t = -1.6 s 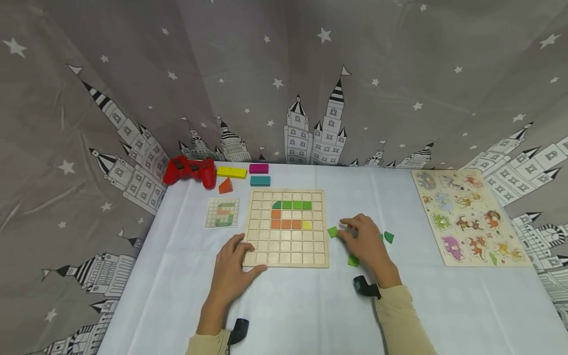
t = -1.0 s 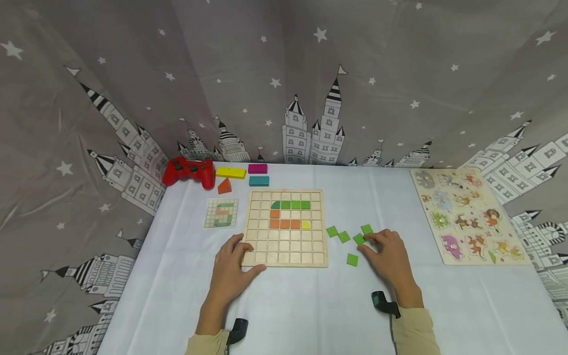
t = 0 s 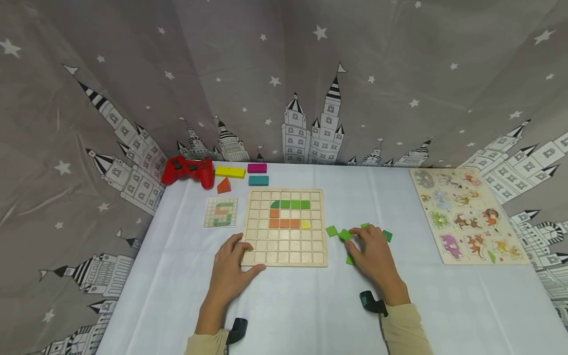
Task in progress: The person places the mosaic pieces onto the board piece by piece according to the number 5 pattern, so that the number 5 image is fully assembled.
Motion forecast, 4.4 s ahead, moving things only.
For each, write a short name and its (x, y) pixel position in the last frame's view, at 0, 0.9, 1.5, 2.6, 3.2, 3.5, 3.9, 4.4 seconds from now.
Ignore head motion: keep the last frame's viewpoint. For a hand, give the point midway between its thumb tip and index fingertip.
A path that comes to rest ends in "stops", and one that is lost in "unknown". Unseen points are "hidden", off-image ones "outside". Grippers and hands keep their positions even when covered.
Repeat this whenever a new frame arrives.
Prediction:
light green square tile: (345, 236) (306, 234) stops
light green square tile: (365, 226) (365, 226) (365, 226) (365, 228) (324, 236) (309, 242) stops
right hand: (337, 237) (298, 233) (309, 231) (357, 229) (315, 238) (301, 243) stops

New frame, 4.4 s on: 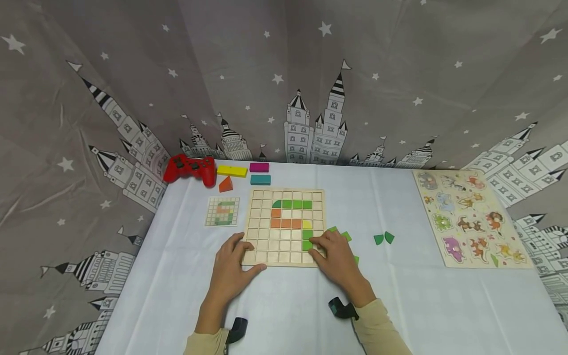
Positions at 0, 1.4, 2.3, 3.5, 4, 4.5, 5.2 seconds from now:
dark green quarter-circle tile: (389, 237) (389, 237) (392, 237) (312, 256) (309, 257) stops
right hand: (298, 245) (376, 238) (383, 238) (301, 255) (298, 257) (296, 256) (307, 252)

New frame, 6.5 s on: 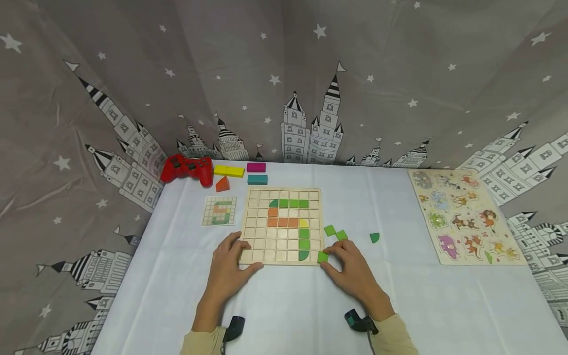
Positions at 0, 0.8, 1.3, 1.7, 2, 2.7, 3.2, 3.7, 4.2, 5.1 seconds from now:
light green square tile: (323, 257) (294, 255) stops
light green square tile: (342, 235) (342, 235) (342, 235) (342, 235) (342, 235) (342, 235) (343, 234) (344, 234) (333, 235) (279, 255)
right hand: (312, 259) (283, 255) (282, 255) (282, 255) (282, 253) (334, 237) (337, 236) (336, 236) (325, 236) (272, 254)

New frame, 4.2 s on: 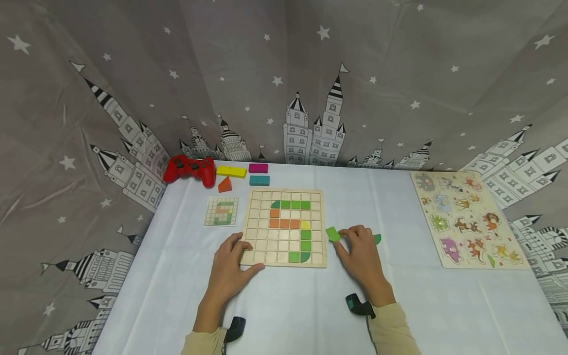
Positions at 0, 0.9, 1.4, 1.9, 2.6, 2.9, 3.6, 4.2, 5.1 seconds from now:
light green square tile: (335, 237) (281, 256) stops
dark green quarter-circle tile: (378, 239) (378, 239) (378, 239) (378, 239) (378, 239) (375, 238) (361, 240) (361, 238) (275, 257)
right hand: (327, 238) (274, 255) (275, 255) (274, 254) (367, 233) (367, 237) (351, 238) (352, 239) (266, 256)

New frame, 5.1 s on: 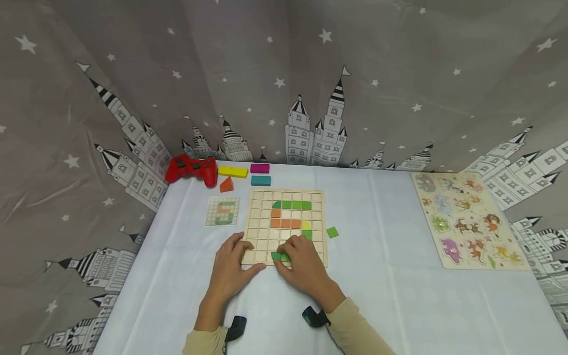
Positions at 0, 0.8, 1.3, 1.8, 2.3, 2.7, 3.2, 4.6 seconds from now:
light green square tile: (332, 232) (332, 232) (332, 232) (332, 232) (332, 233) (333, 233) (332, 230) (273, 243)
right hand: (267, 256) (263, 254) (264, 251) (325, 226) (324, 231) (324, 233) (323, 232) (265, 244)

